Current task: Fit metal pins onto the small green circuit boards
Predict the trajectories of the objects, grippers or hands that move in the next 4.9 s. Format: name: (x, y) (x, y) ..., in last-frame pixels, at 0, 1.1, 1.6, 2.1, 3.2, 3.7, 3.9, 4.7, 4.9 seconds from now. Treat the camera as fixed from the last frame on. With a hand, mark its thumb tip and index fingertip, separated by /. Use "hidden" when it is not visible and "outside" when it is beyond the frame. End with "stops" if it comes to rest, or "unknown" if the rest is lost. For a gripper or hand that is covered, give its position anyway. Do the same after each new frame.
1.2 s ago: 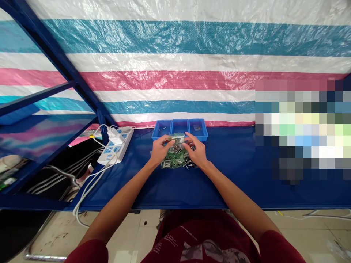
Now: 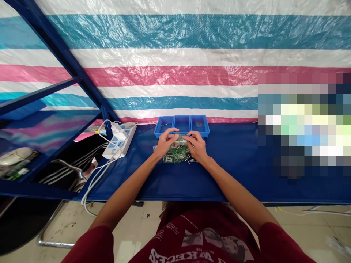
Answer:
small green circuit board: (180, 140) (182, 139) (181, 139) (179, 137) (183, 136) (180, 144) (182, 125) stops
left hand: (178, 135)/(179, 131) (180, 138)/(179, 132) (182, 140)/(179, 142) (175, 132)/(178, 134) (178, 135)/(177, 136) (163, 127)/(165, 129) (164, 127)/(166, 130) (181, 147)/(182, 142) (181, 146)/(182, 143)
right hand: (188, 139)/(181, 138) (191, 138)/(184, 134) (187, 137)/(185, 139) (186, 140)/(182, 137) (189, 134)/(187, 136) (184, 140)/(184, 141) (194, 131)/(193, 130) (187, 142)/(185, 141) (187, 142)/(185, 141)

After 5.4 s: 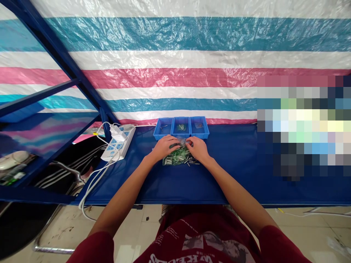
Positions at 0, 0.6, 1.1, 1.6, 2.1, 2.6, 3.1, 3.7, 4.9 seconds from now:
left hand: (181, 146)/(181, 145) (178, 139)/(176, 138) (177, 139)/(176, 139) (178, 140)/(176, 141) (177, 140)/(176, 143) (179, 142)/(177, 142) (178, 139)/(176, 145) (178, 140)/(177, 142) (178, 139)/(177, 141)

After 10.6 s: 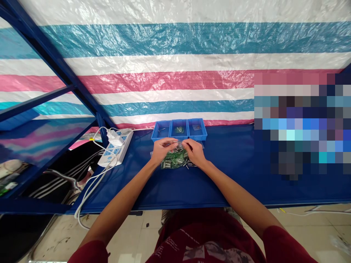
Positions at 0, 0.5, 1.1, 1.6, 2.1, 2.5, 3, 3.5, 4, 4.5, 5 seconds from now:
thin metal pin: (179, 142) (177, 141) (177, 145) (180, 142) (170, 135) (166, 135) hidden hidden hidden hidden hidden
left hand: (178, 144)/(177, 142) (173, 140)/(175, 139) (176, 142)/(177, 136) (177, 143)/(177, 143) (167, 134)/(167, 142) (166, 136)/(167, 136) (169, 140)/(171, 141) (173, 143)/(175, 144) (176, 146)/(176, 145) (175, 145)/(174, 146) (175, 143)/(177, 142)

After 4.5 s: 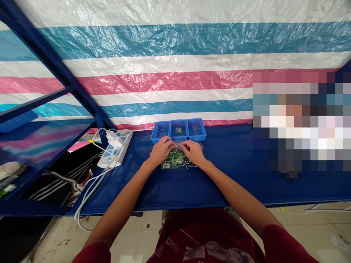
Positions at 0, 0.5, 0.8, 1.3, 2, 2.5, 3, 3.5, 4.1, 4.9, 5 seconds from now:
left hand: (174, 145)/(174, 146) (175, 143)/(177, 143) (174, 143)/(177, 142) (177, 143)/(175, 143) (174, 142)/(178, 138) (175, 142)/(177, 135) (174, 142)/(174, 143) (174, 141)/(173, 147) (175, 141)/(173, 142) stops
right hand: (181, 146)/(181, 148) (182, 143)/(179, 142) (181, 144)/(178, 145) (182, 143)/(180, 145) (187, 139)/(183, 142) (179, 146)/(178, 148) (182, 143)/(180, 145) (179, 145)/(179, 147) (183, 142)/(180, 145) (181, 144)/(179, 146) (179, 146)/(178, 147)

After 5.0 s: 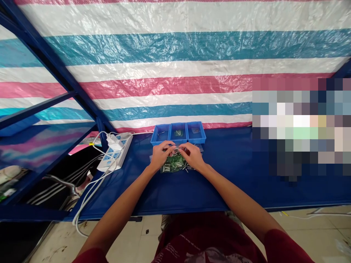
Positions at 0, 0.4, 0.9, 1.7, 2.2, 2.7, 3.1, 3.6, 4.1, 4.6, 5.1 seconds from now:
thin metal pin: (177, 147) (178, 147) (178, 146) (166, 130) hidden hidden hidden hidden hidden hidden hidden
left hand: (176, 146)/(175, 146) (176, 146)/(175, 144) (175, 145)/(174, 149) (164, 130)/(164, 133) (176, 149)/(176, 148) (176, 153)/(177, 150) (174, 151)/(175, 151) (175, 149)/(175, 147) (175, 148)/(175, 149) stops
right hand: (179, 149)/(178, 150) (181, 147)/(180, 149) (184, 145)/(182, 147) (184, 145)/(181, 148) (184, 147)/(182, 149) (183, 151)/(182, 150) (184, 150)/(182, 147) (184, 146)/(181, 147) (181, 148)/(178, 146) (180, 148)/(180, 153) (183, 147)/(178, 141)

